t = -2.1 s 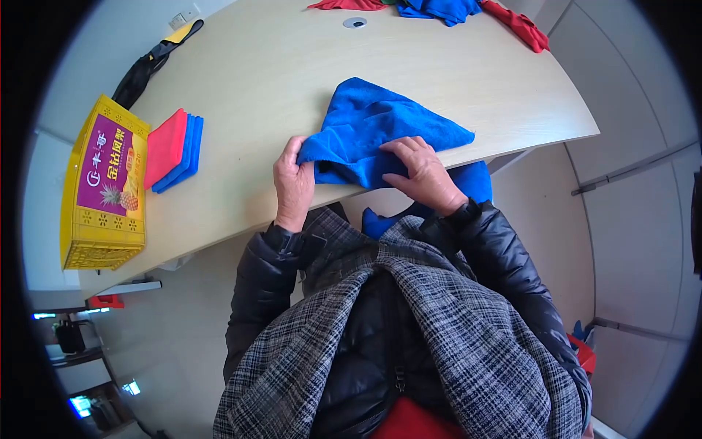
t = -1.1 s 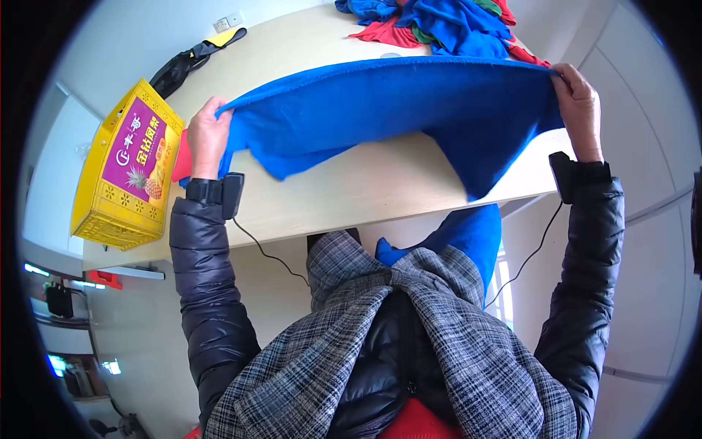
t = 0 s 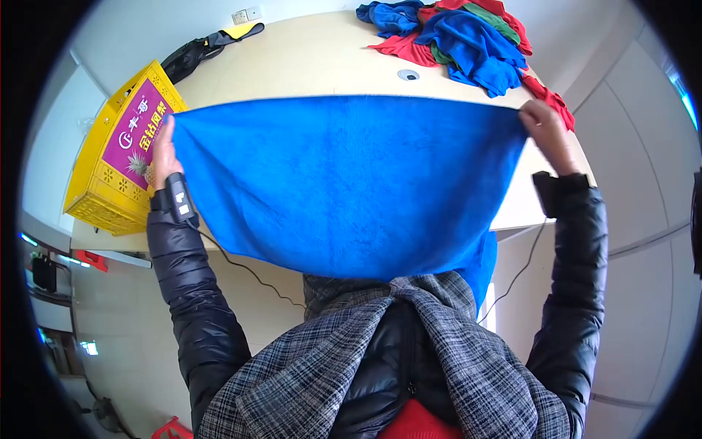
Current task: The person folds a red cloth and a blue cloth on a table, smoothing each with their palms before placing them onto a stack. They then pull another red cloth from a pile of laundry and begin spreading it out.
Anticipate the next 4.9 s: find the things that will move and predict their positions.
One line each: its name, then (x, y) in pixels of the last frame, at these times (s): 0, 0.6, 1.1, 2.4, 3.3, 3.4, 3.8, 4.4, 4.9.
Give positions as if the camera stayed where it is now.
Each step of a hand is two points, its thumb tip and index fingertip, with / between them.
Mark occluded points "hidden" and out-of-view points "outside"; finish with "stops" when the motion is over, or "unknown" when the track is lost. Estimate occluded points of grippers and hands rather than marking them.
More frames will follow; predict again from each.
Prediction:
blue cloth: (346, 181) (346, 186) (341, 178) (360, 199) (424, 113) (424, 119) (412, 143) (347, 135) (423, 172)
left hand: (161, 117)/(170, 112) (265, 109)/(262, 124) (372, 180)/(364, 178) (338, 132)/(336, 128) (270, 17)/(279, 17) (265, 7)/(278, 7) (258, 30)/(271, 30) outside (401, 121)/(400, 114)
right hand: (523, 113)/(526, 116) (418, 131)/(420, 138) (379, 172)/(379, 182) (408, 211)/(405, 209) (569, 110)/(563, 106) (570, 109)/(564, 104) (541, 132)/(535, 121) (474, 185)/(460, 182) (487, 214)/(484, 216)

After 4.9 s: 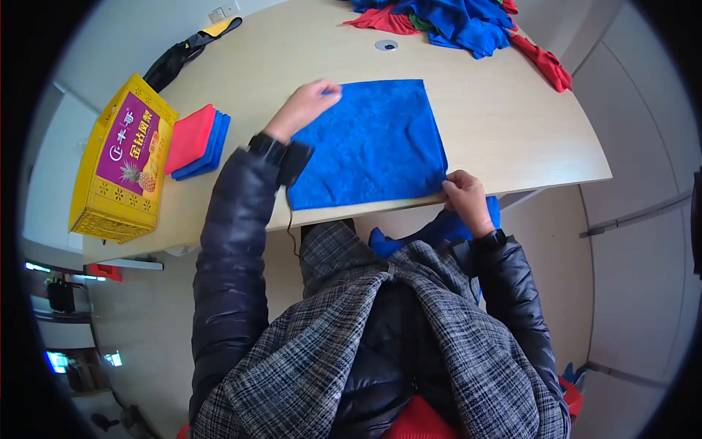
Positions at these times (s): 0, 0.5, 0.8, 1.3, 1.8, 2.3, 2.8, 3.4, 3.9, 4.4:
blue cloth: (371, 145) (363, 146) (356, 147) (354, 147) (355, 148) (356, 146) (355, 146) (354, 147) (348, 138) (341, 110)
left hand: (338, 99)/(339, 92) (305, 199)/(296, 197) (299, 198)/(289, 202) (294, 186)/(287, 188) (294, 154)/(289, 154) (293, 195)/(291, 194) (293, 198)/(296, 191) (295, 207)/(293, 203) (300, 204)/(295, 204) (220, 121)/(218, 114)
right hand: (445, 182)/(443, 184) (458, 182)/(456, 185) (447, 181)/(446, 183) (445, 183)/(443, 169) (446, 185)/(437, 179) (447, 188)/(438, 181) (445, 181)/(439, 174) (448, 176)/(442, 171) (443, 125)/(436, 118) (481, 68)/(474, 60)

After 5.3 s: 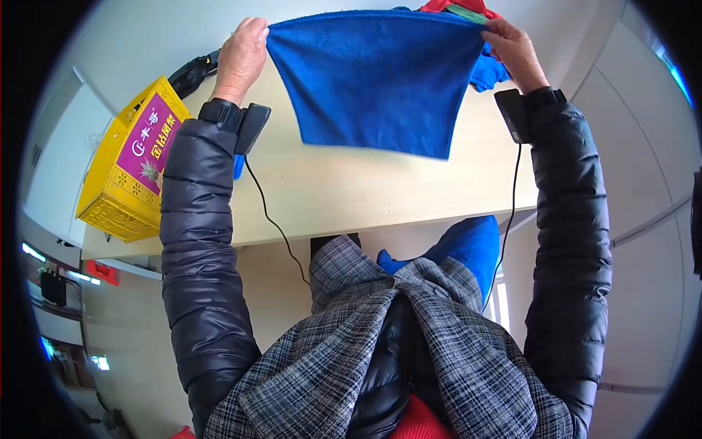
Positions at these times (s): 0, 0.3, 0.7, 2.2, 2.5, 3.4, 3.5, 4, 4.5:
blue cloth: (376, 82) (371, 103) (370, 166) (368, 176) (372, 180) (375, 181) (374, 182) (367, 165) (365, 162)
left hand: (265, 32)/(264, 28) (267, 120)/(270, 112) (292, 220)/(298, 213) (340, 172)/(331, 147) (332, 200)/(325, 174) (304, 233)/(309, 222) (299, 233)/(305, 223) (306, 148)/(300, 150) (305, 174)/(299, 162)
right hand: (480, 34)/(478, 31) (477, 112)/(474, 106) (449, 210)/(446, 205) (391, 172)/(400, 147) (410, 186)/(420, 163) (451, 217)/(434, 200) (450, 217)/(435, 202) (426, 144)/(427, 149) (429, 163)/(431, 158)

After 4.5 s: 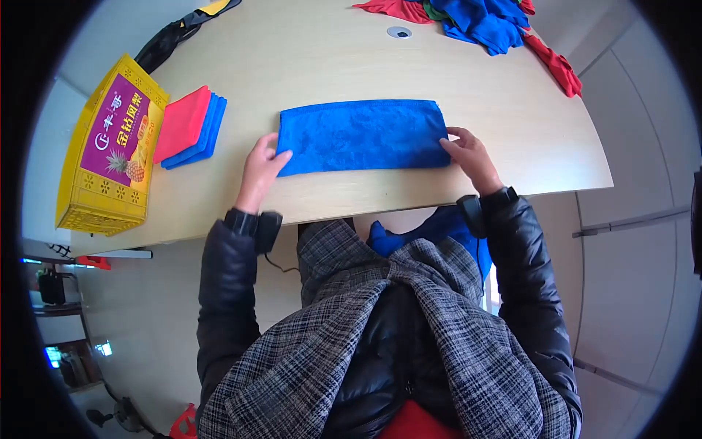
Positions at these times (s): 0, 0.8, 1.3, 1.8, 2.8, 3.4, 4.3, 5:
blue cloth: (362, 136) (368, 163) (367, 164) (369, 164) (369, 164) (363, 166) (366, 168) (370, 167)
left hand: (289, 152)/(280, 136) (286, 199)/(273, 179) (384, 222)/(394, 189) (375, 223)/(376, 186) (372, 209)/(367, 179) (291, 194)/(280, 182) (361, 220)/(357, 190) (389, 224)/(387, 193)
right hand: (441, 140)/(442, 132) (454, 176)/(451, 157) (451, 180)/(445, 161) (454, 179)/(448, 164) (456, 183)/(450, 165) (449, 185)/(441, 170) (375, 227)/(374, 184) (389, 214)/(394, 177)

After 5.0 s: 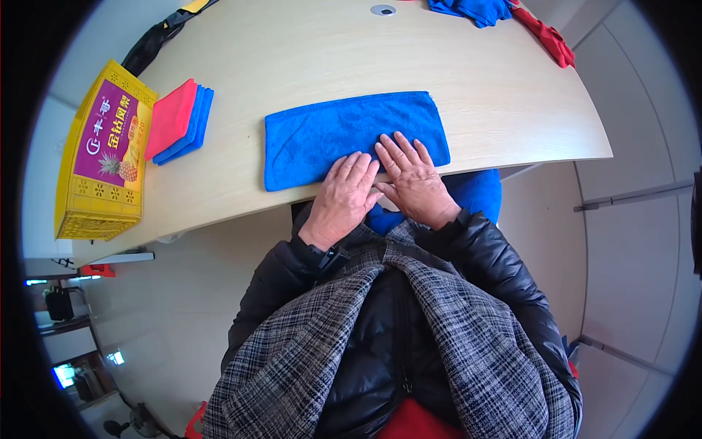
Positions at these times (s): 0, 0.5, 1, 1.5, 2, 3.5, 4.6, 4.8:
blue cloth: (354, 136) (355, 133) (350, 135) (344, 137) (333, 136) (370, 133) stops
left hand: (377, 192)/(373, 161) (323, 148)/(309, 121) (291, 137)/(270, 122) (273, 140)/(275, 137) (278, 105)/(285, 101) (360, 171)/(358, 134) (344, 168)/(347, 142) (343, 171)/(347, 144)
right hand: (378, 183)/(380, 145) (385, 137)/(392, 106) unknown

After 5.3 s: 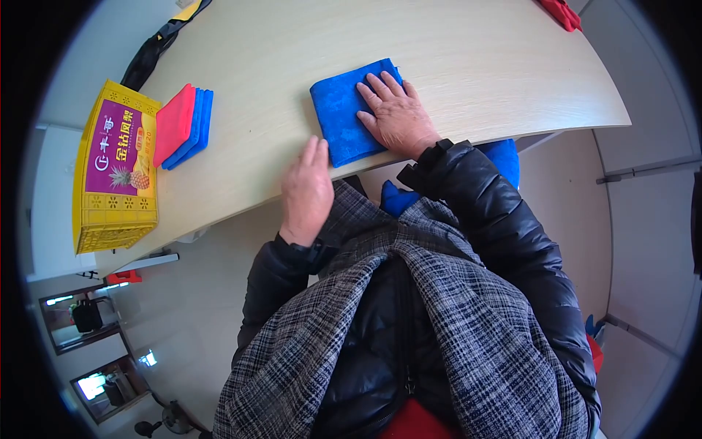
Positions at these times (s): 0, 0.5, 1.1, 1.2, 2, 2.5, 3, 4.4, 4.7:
left hand: (321, 165)/(318, 136) (362, 130)/(341, 98) (352, 109)/(328, 83) (351, 112)/(327, 86) (333, 111)/(311, 87) (361, 142)/(348, 108) (347, 149)/(335, 116) (337, 122)/(326, 94) (338, 134)/(320, 111)
right hand: (360, 113)/(362, 82) (366, 109)/(370, 80) (342, 105)/(345, 77) (348, 101)/(353, 73) (355, 108)/(362, 77) (359, 108)/(366, 78) (344, 127)/(343, 96) (376, 96)/(382, 68) (380, 126)/(385, 103)

